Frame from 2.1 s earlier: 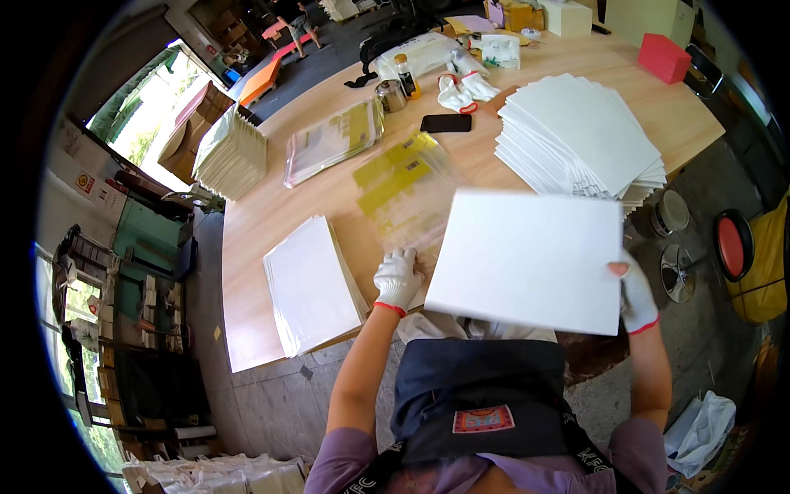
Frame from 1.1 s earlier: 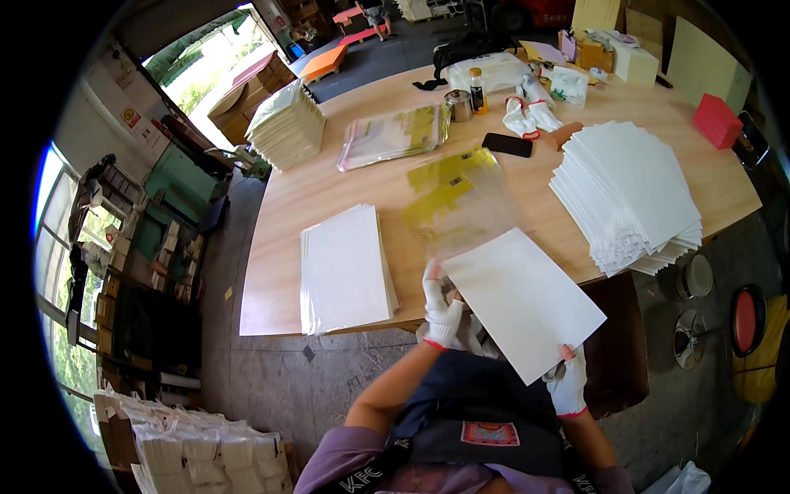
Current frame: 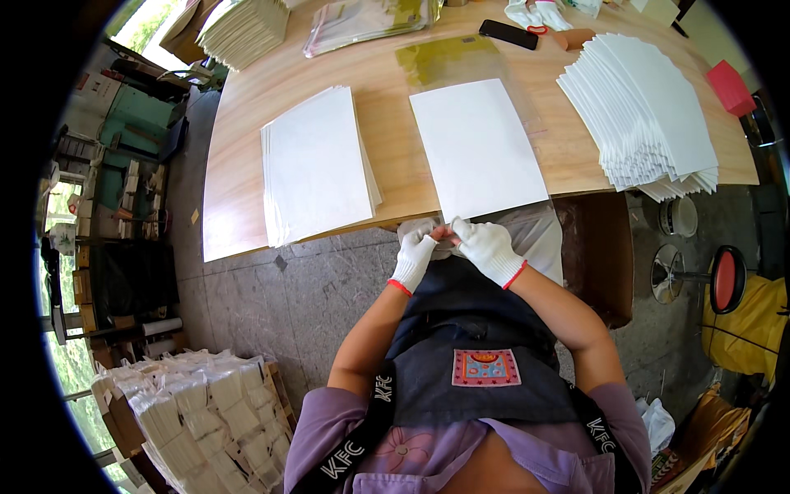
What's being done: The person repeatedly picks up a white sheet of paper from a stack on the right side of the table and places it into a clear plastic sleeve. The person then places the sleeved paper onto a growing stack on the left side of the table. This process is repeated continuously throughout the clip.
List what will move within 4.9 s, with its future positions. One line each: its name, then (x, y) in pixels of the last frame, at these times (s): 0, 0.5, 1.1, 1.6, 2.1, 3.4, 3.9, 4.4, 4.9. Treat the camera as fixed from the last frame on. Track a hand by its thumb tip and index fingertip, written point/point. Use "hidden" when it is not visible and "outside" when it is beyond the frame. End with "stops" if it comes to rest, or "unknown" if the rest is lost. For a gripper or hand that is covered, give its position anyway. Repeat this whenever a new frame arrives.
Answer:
white paper sheet: (476, 148) (476, 157) (469, 160) (388, 150) (315, 165) stops
clear plastic sleeve with yellow header: (476, 148) (476, 157) (469, 160) (388, 150) (315, 165) stops
white paper sheet: (667, 106) (667, 106) (667, 106) (667, 106) (667, 106) (665, 145) (542, 234) (528, 197) (519, 208)
clear plastic sleeve with yellow header: hidden (475, 89) (475, 89) (475, 89) (475, 89) (475, 89) (476, 106) (476, 103) (475, 117)
left hand: (440, 227)/(445, 233) (429, 238)/(429, 237) (426, 225)/(421, 219) (341, 234)/(339, 229) (282, 236)/(276, 216) (455, 177)/(457, 154) (435, 164)/(439, 148) (437, 151)/(448, 145) (457, 180)/(449, 163)
right hand: (456, 239)/(461, 228) (613, 246)/(615, 255) (524, 210)/(533, 210) (469, 209)/(460, 205) (360, 216)/(381, 181) (681, 193)/(675, 190) (620, 254)/(603, 232) (581, 247)/(577, 229) (564, 267)/(555, 255)

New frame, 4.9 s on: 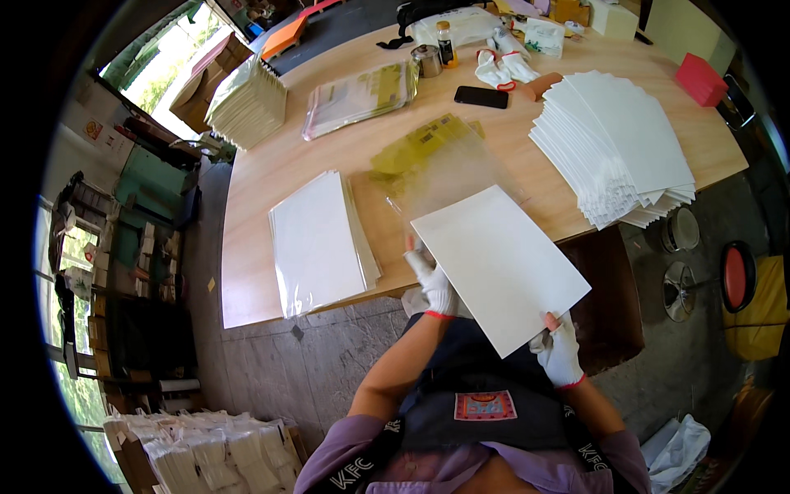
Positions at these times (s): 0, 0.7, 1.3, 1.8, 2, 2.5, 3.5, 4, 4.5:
white paper sheet: (500, 267) (452, 215) (452, 216) (452, 226) (449, 225) (440, 237) (316, 241) stops
clear plastic sleeve with yellow header: (448, 191) (449, 217) (449, 217) (451, 226) (449, 225) (439, 237) (316, 241) stops
white paper sheet: (644, 133) (644, 133) (644, 133) (644, 133) (644, 133) (644, 133) (647, 141) (631, 164) (638, 156)
left hand: (445, 249)/(436, 234) (469, 295)/(477, 294) (433, 294)/(438, 296) (432, 310)/(432, 304) (436, 305)/(436, 300) (410, 300)/(405, 290) (320, 303)/(308, 280) (409, 302)/(403, 269) (433, 255)/(434, 236)
right hand: (551, 313)/(542, 304) (481, 293)/(472, 290) (448, 302)/(450, 299) (573, 306)/(581, 301) (525, 275)/(529, 265) (511, 278)/(509, 280) (638, 192)/(646, 181) (639, 234)/(646, 235) (673, 203)/(672, 197)

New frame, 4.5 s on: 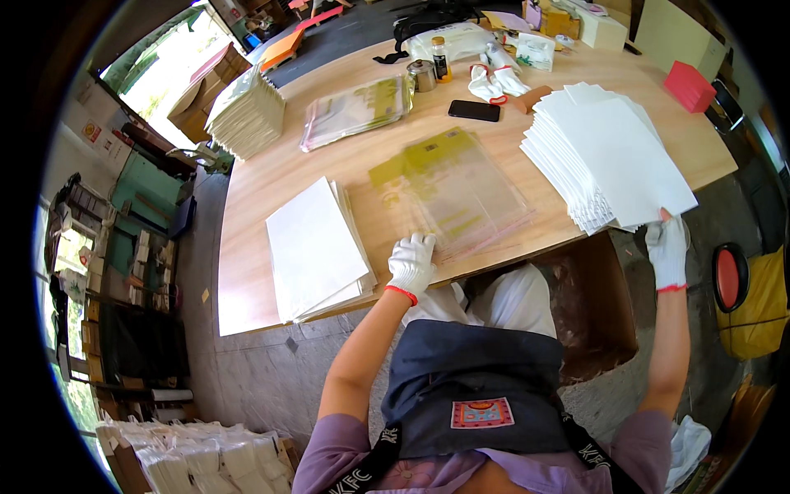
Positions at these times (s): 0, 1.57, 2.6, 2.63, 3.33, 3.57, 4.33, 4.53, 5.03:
white paper sheet: (627, 164) (485, 273) (440, 232) (440, 231) (437, 238) (432, 239) (321, 242) (314, 245) (314, 247)
clear plastic sleeve with yellow header: (459, 191) (451, 234) (433, 233) (433, 232) (436, 238) (432, 239) (317, 242) (310, 246) (312, 247)
left hand: (428, 263)/(429, 245) (484, 300)/(479, 285) (430, 309)/(438, 313) (429, 308)/(438, 312) (424, 318)/(421, 313) (414, 308)/(408, 305) (300, 317)/(292, 304) (291, 311)/(284, 297) (296, 307)/(286, 297)
right hand: (661, 207)/(660, 201) (530, 310)/(524, 304) (441, 314)/(446, 308) (444, 314)/(447, 308) (537, 299)/(537, 283) (496, 278)/(504, 273) (402, 270)/(401, 279) (364, 278)/(386, 275) (365, 293)/(380, 269)

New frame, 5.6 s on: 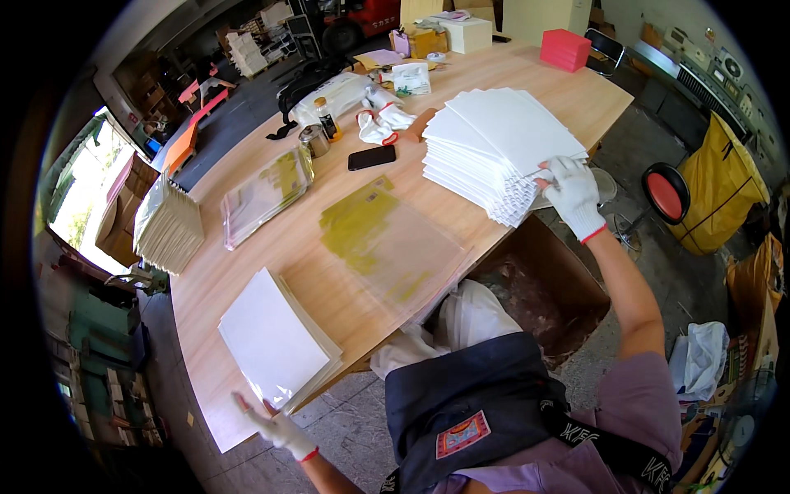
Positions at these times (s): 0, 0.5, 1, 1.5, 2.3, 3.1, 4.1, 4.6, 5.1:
white paper sheet: (525, 130) (521, 139) (525, 150) (462, 303) (458, 283) (409, 293) (391, 271) stops
clear plastic sleeve with yellow header: (393, 245) (393, 245) (379, 245) (377, 246) (380, 244) (399, 287) (385, 275) stops
left hand: (269, 404)/(240, 391) (406, 306)/(395, 289) (376, 294)/(373, 278) (368, 299)/(368, 292) (377, 306)/(381, 287) (442, 339)/(439, 330) (401, 340)/(408, 343) (429, 348)/(432, 341) (422, 351)/(427, 344)
right hand: (540, 180)/(546, 169) (547, 185)/(547, 171) (581, 169)/(573, 169) (518, 276)/(506, 272) (515, 285)/(507, 280) (467, 321)/(459, 314) (502, 288)/(502, 289) (546, 324)/(552, 325) (532, 316)/(537, 316)

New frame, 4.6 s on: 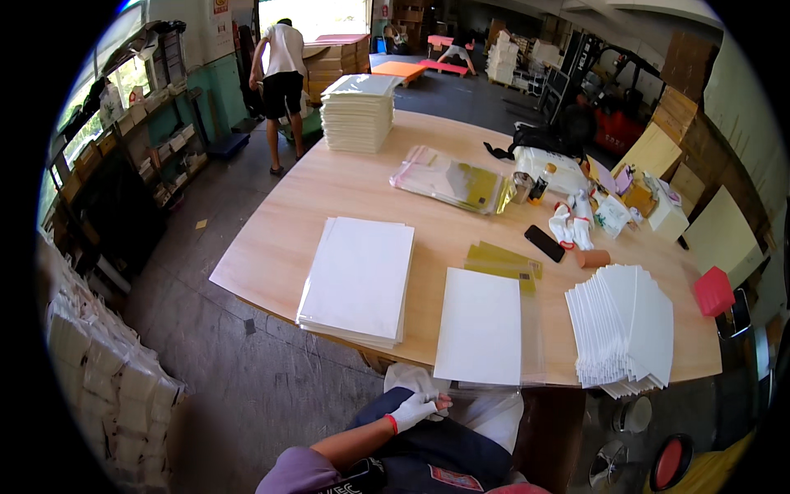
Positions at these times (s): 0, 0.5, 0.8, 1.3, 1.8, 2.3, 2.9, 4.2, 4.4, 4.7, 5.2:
white paper sheet: (480, 326) (478, 325) (484, 325) (482, 325) (480, 325) (481, 327) (483, 328) (484, 335) (474, 337) (474, 334) (369, 263)
clear plastic sleeve with yellow header: (480, 326) (478, 325) (484, 325) (482, 325) (480, 325) (481, 327) (483, 328) (484, 335) (474, 337) (474, 334) (369, 263)
left hand: (445, 400)/(448, 397) (436, 396)/(442, 395) (445, 404)/(447, 400) (445, 405)/(448, 402) (445, 406)/(448, 402) (435, 400)/(439, 391) (427, 379)/(427, 385) (423, 385)/(424, 381) (408, 375)/(407, 363) (414, 365)/(415, 352) (298, 307)/(301, 290)
right hand: (509, 466)/(511, 470) (508, 451)/(510, 454) (517, 420)/(524, 418) (514, 416)/(525, 416) (519, 418)/(523, 419) (518, 432)/(522, 433) (454, 393)/(456, 388) (504, 410)/(512, 396) (498, 393)/(505, 391) (502, 393)/(499, 397) (407, 332)/(412, 335)

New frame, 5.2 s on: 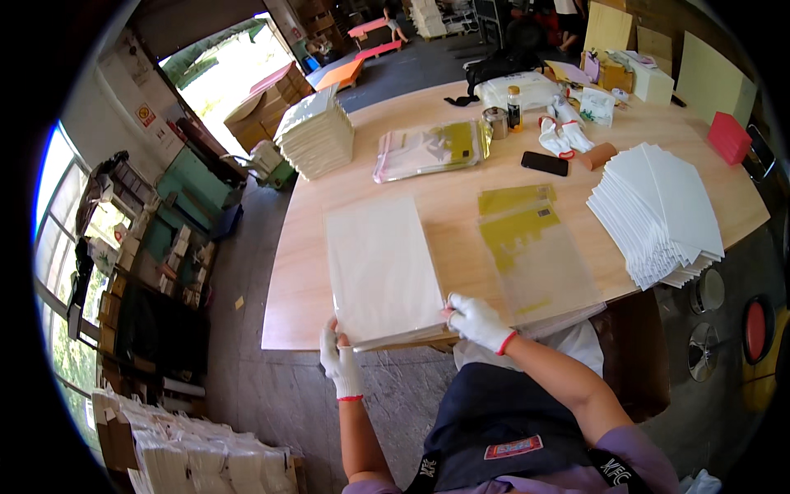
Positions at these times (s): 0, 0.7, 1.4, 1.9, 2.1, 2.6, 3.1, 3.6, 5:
white paper sheet: (681, 204) (681, 204) (683, 208) (691, 230) (628, 278) (580, 311) (579, 310) (577, 317) (506, 282)
clear plastic sleeve with yellow header: (539, 266) (539, 266) (539, 266) (517, 253) (513, 245) (521, 244) (522, 244) (525, 244) (506, 282)
left hand: (344, 337)/(340, 321) (343, 347)/(330, 332) (511, 345)/(517, 322) (506, 304)/(505, 290) (506, 296)/(504, 288) (501, 295)/(507, 286) (497, 296)/(507, 290) (498, 300)/(509, 289) (507, 359)/(514, 356)
right hand: (447, 314)/(455, 314) (474, 303)/(476, 273) (712, 246)/(706, 254) (715, 271)/(712, 265) (684, 304)/(677, 291) (626, 337)/(617, 325) (625, 335)/(617, 323) (623, 340)/(615, 331) (531, 353)/(523, 350)

